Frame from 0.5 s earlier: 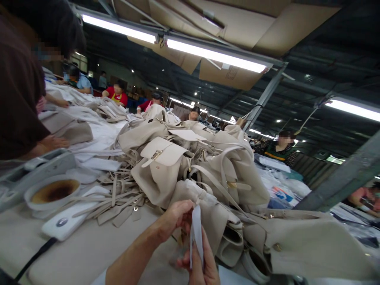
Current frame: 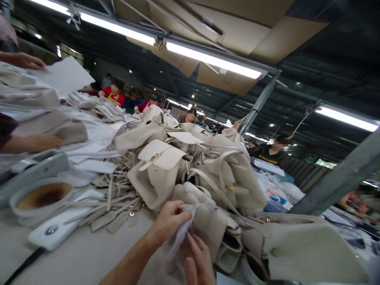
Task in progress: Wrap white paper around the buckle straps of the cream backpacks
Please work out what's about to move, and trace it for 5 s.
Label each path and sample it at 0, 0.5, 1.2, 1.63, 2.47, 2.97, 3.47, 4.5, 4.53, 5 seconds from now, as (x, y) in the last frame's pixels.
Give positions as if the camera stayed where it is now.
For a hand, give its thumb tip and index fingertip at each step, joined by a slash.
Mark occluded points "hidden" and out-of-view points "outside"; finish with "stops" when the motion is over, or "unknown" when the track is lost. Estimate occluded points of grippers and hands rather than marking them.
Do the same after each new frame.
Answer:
white wrapping paper: (178, 236) (179, 220) (185, 227) (187, 234) (191, 227) (194, 226) (195, 217) (184, 236) (184, 236) (181, 241)
small piece of clear tape: hidden hidden hidden hidden outside outside (209, 248) (193, 211) (193, 210) hidden
left hand: (194, 215)/(188, 217) (188, 207)/(182, 210) (189, 208)/(192, 214) (198, 210)/(192, 208) (203, 214)/(196, 221) (204, 214)/(197, 219) (197, 219)/(198, 225) (194, 209)/(186, 216) (195, 210)/(186, 216) (198, 222)/(189, 216)
right hand: (192, 250)/(189, 232) (190, 211)/(188, 216) (193, 210)/(191, 212) (198, 206)/(194, 204) outside unknown

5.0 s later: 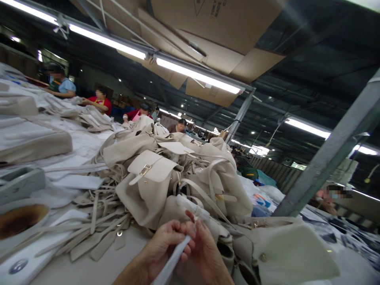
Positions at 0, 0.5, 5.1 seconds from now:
left hand: (191, 237)/(182, 231) (192, 230)/(182, 228) (162, 209)/(165, 217)
right hand: (195, 219)/(189, 218) (189, 226)/(186, 213) (196, 134)/(196, 137)

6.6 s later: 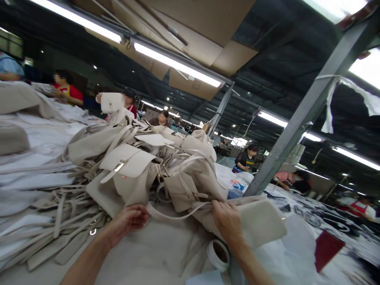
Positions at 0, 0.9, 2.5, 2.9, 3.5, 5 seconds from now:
cream backpack with gold buckle: (252, 223) (237, 206) (153, 245) (149, 227) (148, 233) (125, 241)
right hand: (216, 207)/(213, 208) (256, 167)/(255, 166) (192, 184)/(192, 187) (189, 180)/(188, 185) (181, 180)/(180, 180) (130, 220)/(119, 221)

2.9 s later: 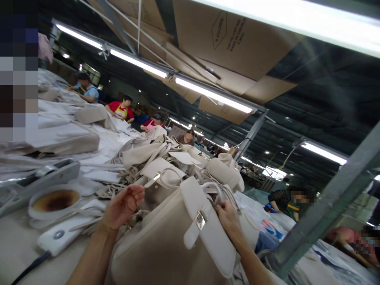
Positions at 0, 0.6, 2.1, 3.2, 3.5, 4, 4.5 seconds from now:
cream backpack with gold buckle: (177, 239) (180, 242) (169, 238) (174, 226) (171, 235) (171, 252) (169, 260)
left hand: (134, 187)/(139, 188) (175, 229)/(174, 217) (156, 223)/(151, 234) (187, 182)/(190, 185) (185, 184)/(188, 188) (184, 194)/(185, 194) (179, 207)/(174, 203)
right hand: (218, 203)/(217, 208) (212, 200)/(210, 201) (176, 221)/(161, 221) unknown

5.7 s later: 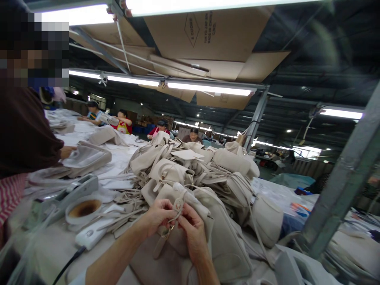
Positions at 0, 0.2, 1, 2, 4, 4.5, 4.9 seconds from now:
cream backpack with gold buckle: (175, 245) (174, 245) (174, 243) (179, 244) (187, 229) (187, 230) (184, 233)
left hand: (179, 214)/(173, 211) (178, 212)/(171, 210) (167, 206)/(170, 213) (182, 206)/(176, 214) (196, 214)/(199, 215) (195, 214)/(198, 215) (192, 213)/(197, 219)
right hand: (177, 215)/(177, 203) (174, 213)/(175, 204) (172, 219)/(174, 216) (163, 249)/(161, 252) outside outside unknown

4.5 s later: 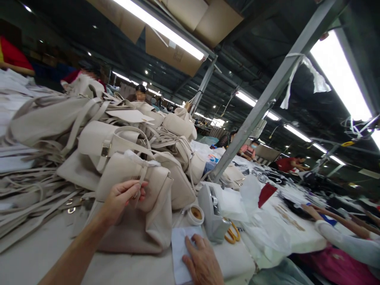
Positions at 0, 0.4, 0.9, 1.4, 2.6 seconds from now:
cream backpack with gold buckle: (134, 204) (131, 209) (133, 203) (134, 202) (126, 208)
left hand: (143, 185)/(146, 184) (140, 186)/(146, 188) (143, 186)/(147, 187) (144, 185)/(146, 187) (175, 227)/(186, 222)

